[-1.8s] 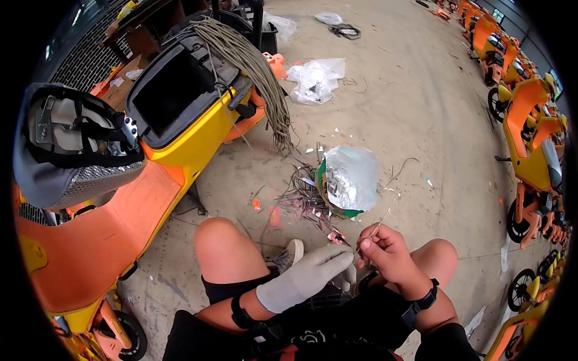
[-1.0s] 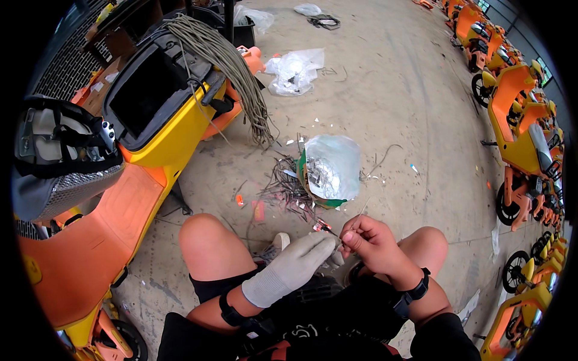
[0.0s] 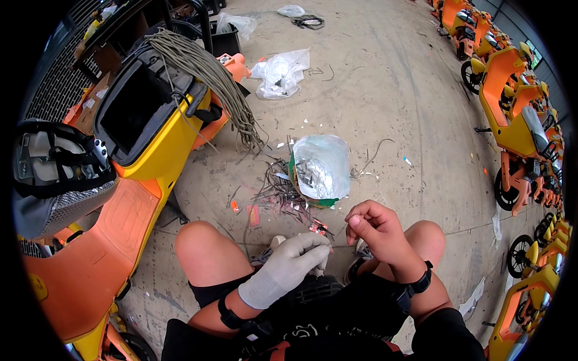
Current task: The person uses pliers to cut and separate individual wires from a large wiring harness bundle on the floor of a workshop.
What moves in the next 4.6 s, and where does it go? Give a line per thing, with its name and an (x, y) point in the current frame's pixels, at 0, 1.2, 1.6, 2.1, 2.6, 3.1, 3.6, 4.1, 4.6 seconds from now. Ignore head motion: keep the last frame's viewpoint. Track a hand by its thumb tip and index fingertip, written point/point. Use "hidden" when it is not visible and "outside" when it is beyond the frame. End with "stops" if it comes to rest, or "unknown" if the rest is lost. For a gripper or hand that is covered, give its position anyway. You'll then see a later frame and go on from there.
thin wire strand: (340, 231) (352, 201) (354, 199) (373, 209) hidden (332, 212) hidden hidden hidden
left hand: (326, 250)/(329, 253) (311, 234)/(318, 227) (306, 228)/(305, 212) (351, 254)/(351, 243) (339, 287)/(337, 278) (319, 271)/(316, 265) (309, 271)/(305, 267) (298, 273)/(293, 270) (323, 284)/(320, 278)
right hand: (352, 220)/(349, 221) (385, 173)/(380, 178) (387, 178)/(382, 179) (388, 188)/(386, 192) unknown

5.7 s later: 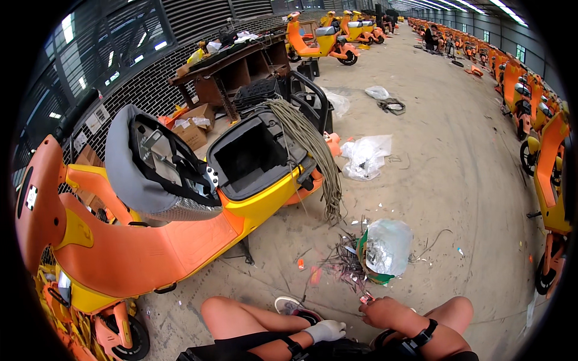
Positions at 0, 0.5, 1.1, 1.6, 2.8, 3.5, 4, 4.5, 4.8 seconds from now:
long grey-olive cable: (296, 188) (296, 188) (291, 179) (292, 185) (303, 217) (317, 215) (309, 242) (326, 285) (327, 256)
left hand: (344, 333)/(341, 330) (346, 317)/(346, 309) (287, 182)/(290, 181) (290, 184)/(295, 191) (321, 257)/(325, 261) (333, 288)/(334, 294) (345, 323)/(342, 329) (329, 292)/(334, 299) (316, 259)/(322, 272)
right hand: (364, 320)/(365, 313) (362, 317)/(365, 310) (361, 311)/(361, 303) (364, 312)/(366, 305) (363, 319)/(364, 311) (367, 320)/(370, 312) (366, 318)/(370, 311) (379, 309)/(381, 301) (378, 296)/(381, 287)

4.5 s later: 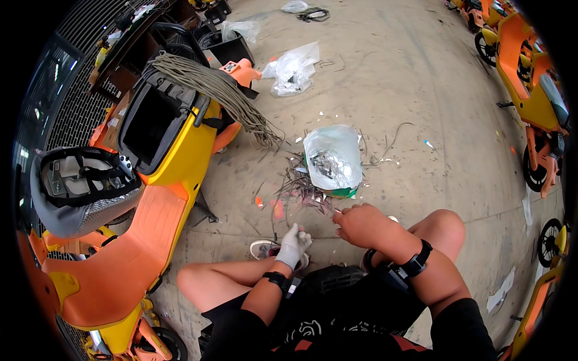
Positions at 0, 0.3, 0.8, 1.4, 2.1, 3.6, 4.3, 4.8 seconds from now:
long grey-olive cable: (287, 217) (260, 190) (227, 203) (231, 172) (271, 139) (262, 147) (227, 152) (248, 157)
green and yellow pliers: hidden hidden hidden hidden (276, 280) hidden (333, 193) (308, 171)
left hand: (294, 223)/(301, 229) (253, 197)/(262, 210) (218, 206)/(238, 229) (240, 182)/(258, 183) (298, 152)/(306, 151) (267, 154)/(284, 168) (185, 164)/(191, 162) (204, 167)/(210, 167)
right hand: (341, 232)/(342, 223) (332, 219)/(332, 208) (312, 238)/(311, 226) (347, 236)/(350, 231) (364, 255)/(365, 251) (315, 265)/(311, 261) (328, 245)/(327, 236) (310, 214)/(302, 198)

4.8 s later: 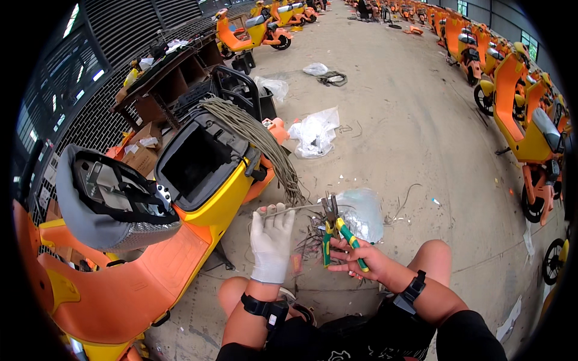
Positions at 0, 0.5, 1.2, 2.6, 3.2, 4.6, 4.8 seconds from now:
long grey-olive cable: (298, 208) (296, 214) (293, 222) (327, 230) (339, 230) stops
green and yellow pliers: (336, 227) (328, 224) (338, 234) (346, 250) (365, 244) (363, 249) (362, 249)
left hand: (256, 212)/(264, 213) (249, 217)/(255, 217) (251, 224)/(259, 224) (330, 240)/(327, 238) (335, 236)/(334, 233) (334, 241)/(331, 242) (334, 241)/(331, 242)
right hand: (349, 260)/(344, 247) (340, 248)/(340, 242) (351, 265)/(341, 257) (357, 281)/(346, 274) (366, 275)/(352, 268) stops

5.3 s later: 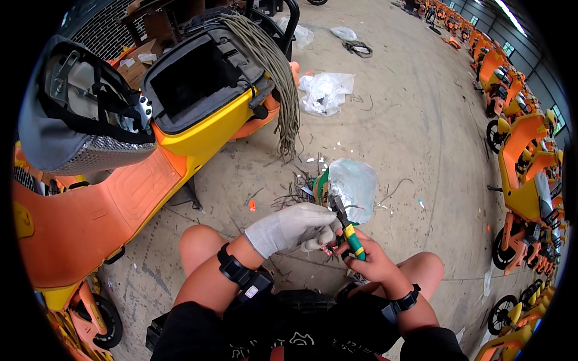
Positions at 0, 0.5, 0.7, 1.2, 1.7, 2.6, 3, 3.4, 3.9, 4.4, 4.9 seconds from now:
long grey-olive cable: (341, 209) (342, 208) (348, 213) (345, 214) (338, 197) (351, 206) (343, 213) (336, 206) (340, 217) (347, 227) (346, 232)
green and yellow pliers: (348, 230) (345, 227) (350, 232) (351, 232) (348, 229) (351, 225) (340, 231) (346, 229) (349, 228) (354, 239) (352, 245)
left hand: (334, 214)/(338, 233) (335, 214)/(334, 232) (337, 220)/(338, 238) (340, 221)/(340, 238) (332, 205)/(334, 217) (345, 218)/(349, 228) (340, 217)/(342, 230) (332, 210)/(330, 221) (337, 223)/(332, 233) (343, 233)/(336, 242) (344, 239)/(334, 244)
right hand: (349, 263)/(340, 255) (339, 258)/(336, 255) (341, 264)/(341, 262) (347, 272)/(338, 268) (345, 268)/(334, 259) (354, 233)/(354, 228) (344, 240)/(342, 232) (346, 241)/(351, 231) (348, 240)/(350, 230) (343, 245)/(345, 239) (342, 251)/(343, 240)

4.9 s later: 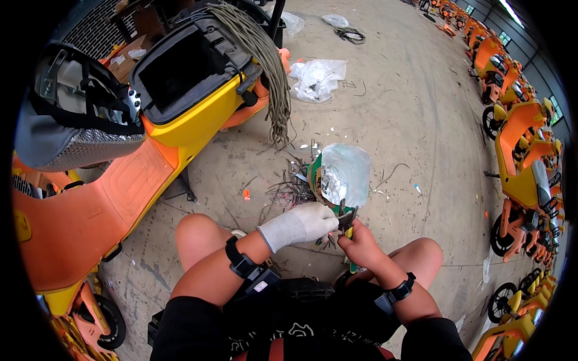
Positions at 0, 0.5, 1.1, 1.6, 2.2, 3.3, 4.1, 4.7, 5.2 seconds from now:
long grey-olive cable: (340, 218) (339, 215) (343, 219) (338, 219) (334, 222) (330, 195) (341, 224) (327, 212) (323, 212)
green and yellow pliers: (346, 230) (344, 229) (343, 232) (341, 233) (341, 233) (336, 219) (346, 227) (339, 225) (337, 226)
left hand: (337, 224)/(327, 230) (336, 220)/(337, 219) (334, 224)/(340, 221) (331, 225)/(328, 224) (330, 225)/(324, 225) (331, 197)/(315, 212) (333, 212)/(339, 229) (323, 220)/(316, 225) (323, 220)/(312, 228)
right hand: (336, 237)/(337, 226) (339, 237)/(344, 224) (338, 237)/(347, 213) (337, 241)/(336, 218) (340, 238)/(339, 210) (336, 246)/(338, 219) (341, 256)/(330, 232) stops

